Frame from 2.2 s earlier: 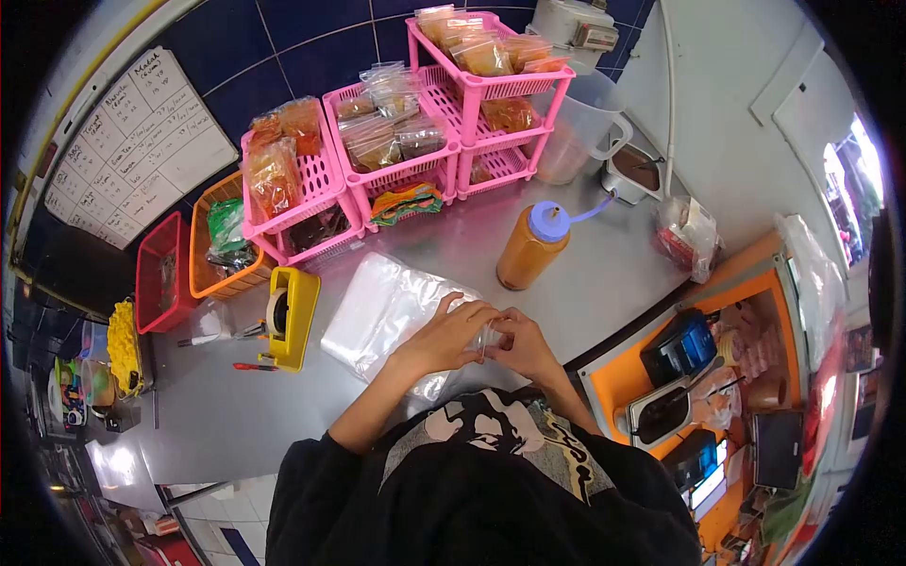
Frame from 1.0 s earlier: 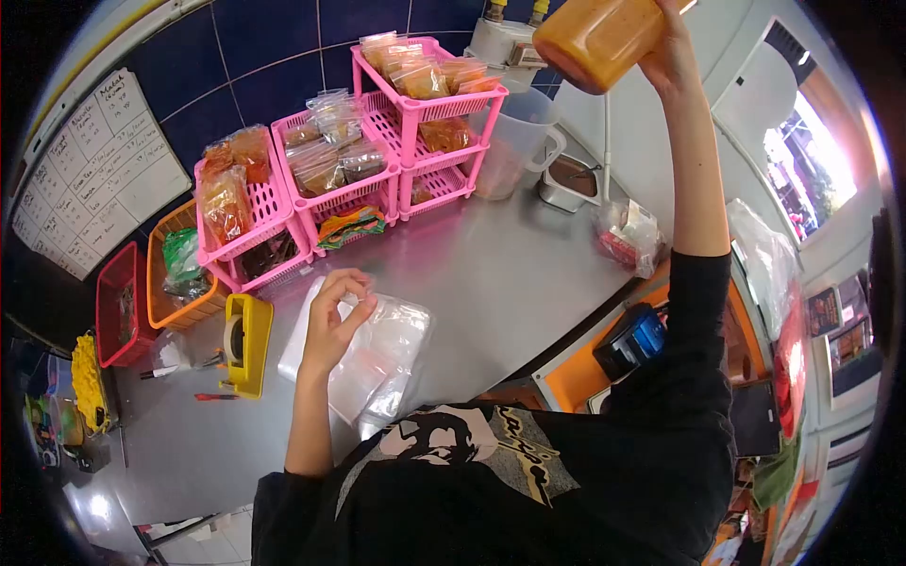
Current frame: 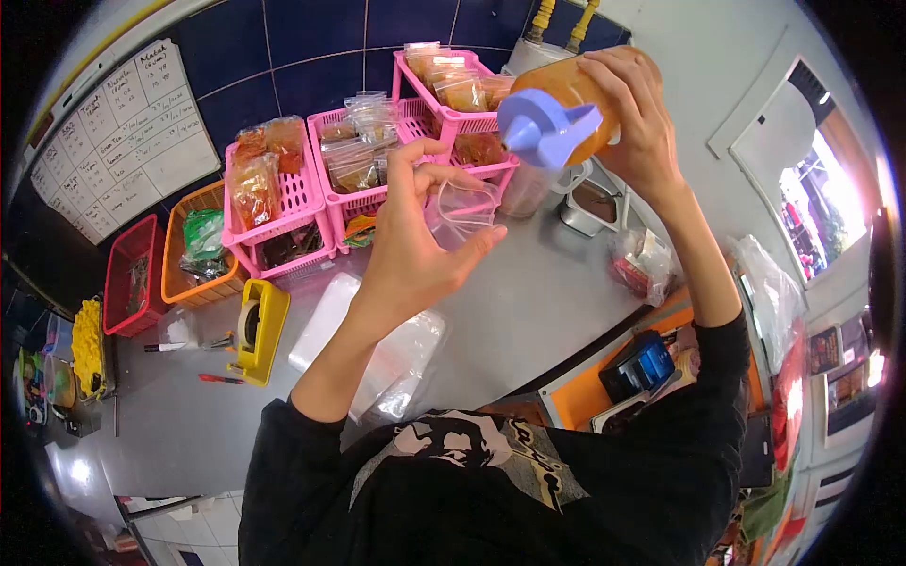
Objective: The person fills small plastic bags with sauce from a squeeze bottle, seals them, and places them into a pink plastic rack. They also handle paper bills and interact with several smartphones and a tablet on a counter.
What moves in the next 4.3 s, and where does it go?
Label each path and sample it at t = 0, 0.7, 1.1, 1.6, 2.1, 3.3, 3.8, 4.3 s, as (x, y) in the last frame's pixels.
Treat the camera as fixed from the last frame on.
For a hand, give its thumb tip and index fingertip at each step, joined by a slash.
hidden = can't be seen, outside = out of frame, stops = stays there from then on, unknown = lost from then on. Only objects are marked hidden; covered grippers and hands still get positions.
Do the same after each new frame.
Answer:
orange sauce squeeze bottle with blue cap: (573, 106) (570, 80) (588, 57) (607, 49) (645, 24) (661, 44) (661, 49) (659, 53)
small clear zip bag: (462, 216) (488, 215) (508, 177) (523, 175) (566, 150) (588, 159) (592, 163) (591, 171)
left hand: (500, 234)/(448, 153) (531, 189)/(470, 87) (539, 144)/(481, 52) (562, 140)/(498, 44) (613, 111)/(526, 21) (630, 128)/(557, 21) (639, 120)/(540, 17) (642, 126)/(548, 15)
right hand: (580, 121)/(584, 60) (583, 30)/(555, 24) outside outside outside outside/(694, 2) outside/(697, 11) (691, 6)/(678, 9)

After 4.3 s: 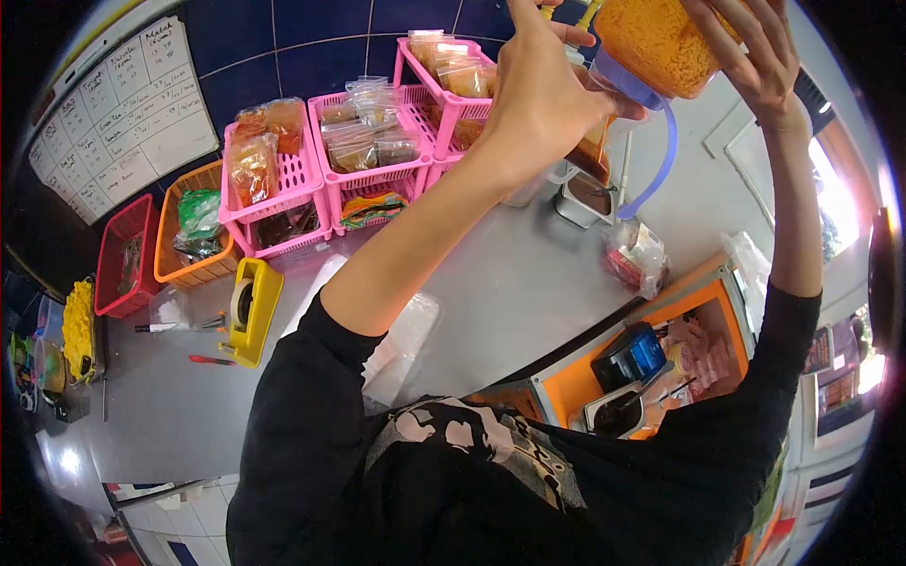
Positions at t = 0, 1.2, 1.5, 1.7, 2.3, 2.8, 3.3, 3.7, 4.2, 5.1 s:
orange sauce squeeze bottle with blue cap: (660, 42) (659, 18) (657, 27) (641, 36) (632, 52) (631, 66) (547, 254) (528, 275) stops
small clear zip bag: (593, 147) (591, 161) (580, 162) (577, 163) (567, 161) (559, 177) (505, 232) (505, 248) (518, 271) (501, 266)
left hand: (643, 107)/(558, 2) (617, 135)/(560, 39) (619, 132)/(553, 30) (615, 136)/(547, 32) (608, 134)/(540, 27) (604, 155)/(541, 46) (528, 222)/(476, 141) (524, 245)/(474, 180) (508, 254)/(484, 212) (497, 245)/(466, 206)
right hand: (691, 2)/(679, 3) (639, 42)/(640, 37) (650, 28)/(639, 17) (636, 43)/(626, 26) (641, 30)/(637, 21) (637, 63)/(637, 31) (524, 266)/(561, 234) (536, 287)/(582, 278) (550, 257)/(543, 252) (512, 258)/(515, 253)

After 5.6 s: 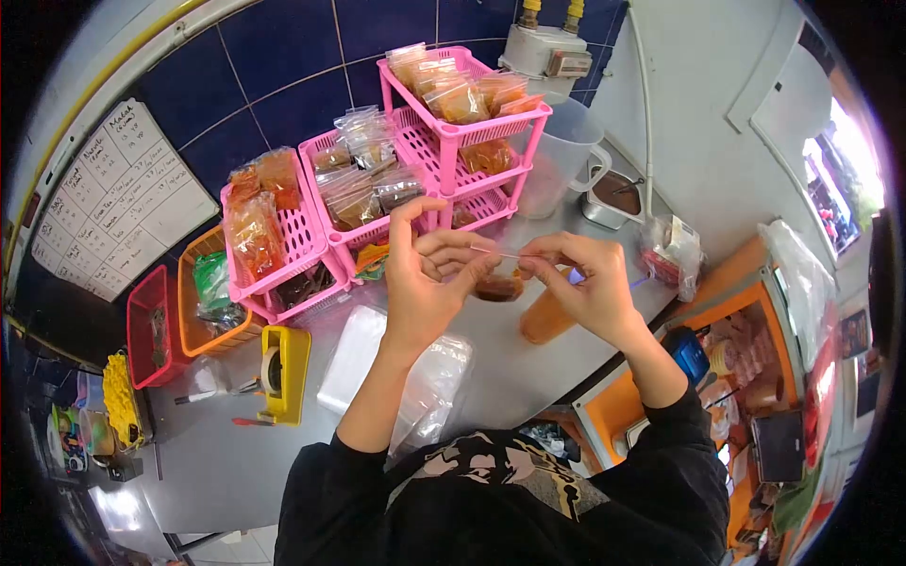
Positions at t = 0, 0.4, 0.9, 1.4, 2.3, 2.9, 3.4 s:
small clear zip bag: (500, 276) (509, 254) (506, 149) (470, 81) hidden hidden hidden
left hand: (494, 258)/(450, 210) (504, 243)/(462, 211) (463, 170)/(447, 129) (469, 245)/(490, 272) unknown
right hand: (534, 264)/(530, 250) (523, 248)/(525, 236) (528, 106)/(522, 100) (486, 74)/(478, 70) (239, 332)/(207, 336) (518, 548)/(513, 539) outside

